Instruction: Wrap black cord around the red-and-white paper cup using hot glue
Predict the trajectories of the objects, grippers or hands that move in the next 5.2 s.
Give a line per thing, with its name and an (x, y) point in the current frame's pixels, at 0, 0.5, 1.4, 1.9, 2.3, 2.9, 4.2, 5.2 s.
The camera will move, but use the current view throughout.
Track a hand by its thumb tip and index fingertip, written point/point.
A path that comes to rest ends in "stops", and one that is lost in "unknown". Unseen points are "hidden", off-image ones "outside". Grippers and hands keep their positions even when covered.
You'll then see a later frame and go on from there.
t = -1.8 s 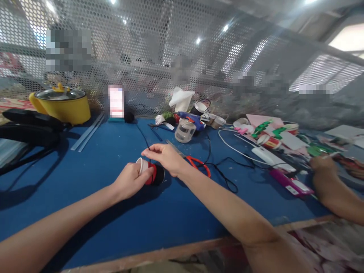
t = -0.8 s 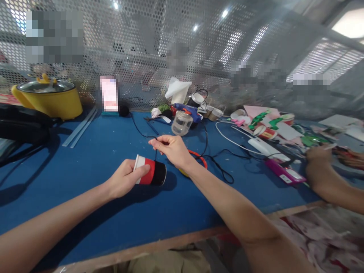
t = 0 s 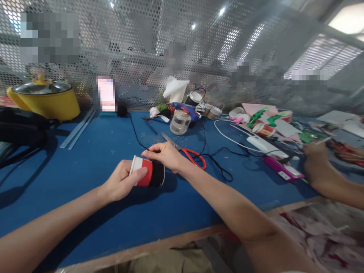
red-and-white paper cup: (148, 172) (140, 162) (135, 162) (136, 160) (138, 159) stops
blue hot glue gun: (187, 109) (187, 109) (187, 109) (187, 109) (187, 109) (187, 109) (185, 107) (192, 98)
black cord: (137, 139) (132, 133) stops
left hand: (147, 169)/(136, 184) (137, 151)/(138, 156) (133, 151)/(136, 154) (132, 149)/(133, 153) (135, 151)/(136, 159) (138, 148)/(140, 161) (140, 155)/(130, 169) (140, 155)/(127, 167)
right hand: (143, 153)/(145, 158) (153, 142)/(150, 149) (147, 164)/(145, 155) (155, 146)/(159, 147) (151, 148)/(153, 156) (154, 144)/(154, 150) (190, 102)/(193, 113) (187, 110)/(186, 109)

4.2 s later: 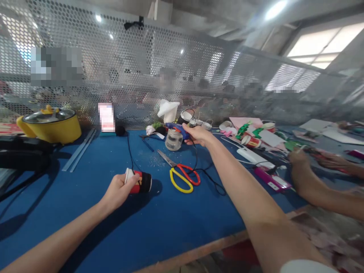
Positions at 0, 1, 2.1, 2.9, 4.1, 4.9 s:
blue hot glue gun: (179, 128) (183, 122) (166, 181) (166, 185) (168, 177) (168, 179)
right hand: (182, 124)/(186, 133) (180, 132)/(179, 130) (165, 188)/(168, 191) (166, 190)/(172, 194) (168, 184)/(170, 188) (168, 188)/(172, 192)

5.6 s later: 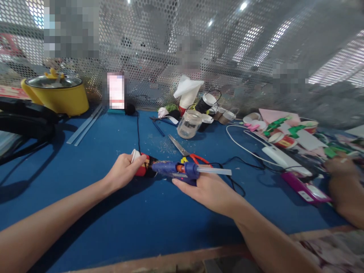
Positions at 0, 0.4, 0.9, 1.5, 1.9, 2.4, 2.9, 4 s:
red-and-white paper cup: (144, 165) (144, 165) (143, 165) (145, 166) (145, 166) (147, 167) (148, 169) (151, 173)
blue hot glue gun: (177, 170) (177, 170) (177, 172) (180, 161) (180, 151) (203, 109) (201, 112) (201, 112)
black cord: (138, 134) (138, 134) (138, 134) (138, 134) (138, 134) (138, 134) (138, 134) (146, 137)
left hand: (147, 156)/(134, 170) (147, 156)/(133, 169) (147, 156)/(134, 170) (147, 158)/(134, 170) (146, 158)/(136, 171) (147, 161)/(135, 173) (149, 164)/(137, 178) (151, 163)/(148, 178)
right hand: (176, 178)/(176, 179) (176, 179)/(177, 180) (176, 180)/(176, 181) (177, 170)/(182, 182) (177, 162)/(180, 165) (199, 108)/(199, 115) (188, 122)/(190, 132) (158, 148)/(162, 144)

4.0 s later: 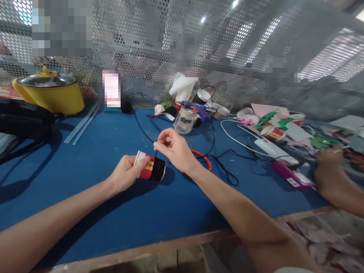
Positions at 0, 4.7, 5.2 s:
red-and-white paper cup: (150, 168) (150, 159) (148, 158)
black cord: (143, 133) (138, 128) (138, 128)
right hand: (156, 144)/(159, 139) (167, 150)/(165, 146) (165, 152)/(163, 148)

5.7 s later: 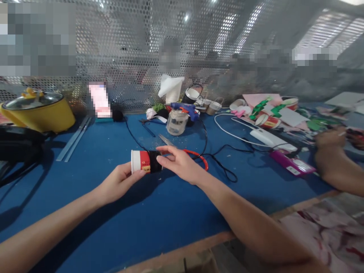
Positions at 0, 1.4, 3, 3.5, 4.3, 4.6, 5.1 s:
red-and-white paper cup: (146, 162) (142, 168) hidden (136, 165) stops
blue hot glue gun: (185, 109) (183, 110) (168, 162) (168, 164) (167, 167) stops
left hand: (146, 173)/(151, 171) (145, 163)/(136, 173) unknown
right hand: (159, 157)/(157, 149) (184, 107)/(188, 114) (165, 171)/(175, 179) (165, 174)/(169, 173) (164, 176)/(169, 176) stops

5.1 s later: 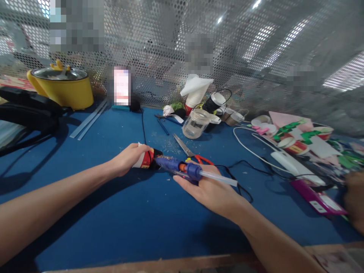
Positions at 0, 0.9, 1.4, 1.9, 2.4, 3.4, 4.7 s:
blue hot glue gun: (180, 168) (186, 162) (187, 162) (188, 161) stops
left hand: (153, 149)/(155, 155) (154, 152)/(152, 162) (154, 152)/(148, 162) (154, 154)/(145, 162) stops
right hand: (178, 176)/(183, 178) (183, 172)/(189, 180) (183, 172)/(192, 182) (184, 170)/(191, 180) stops

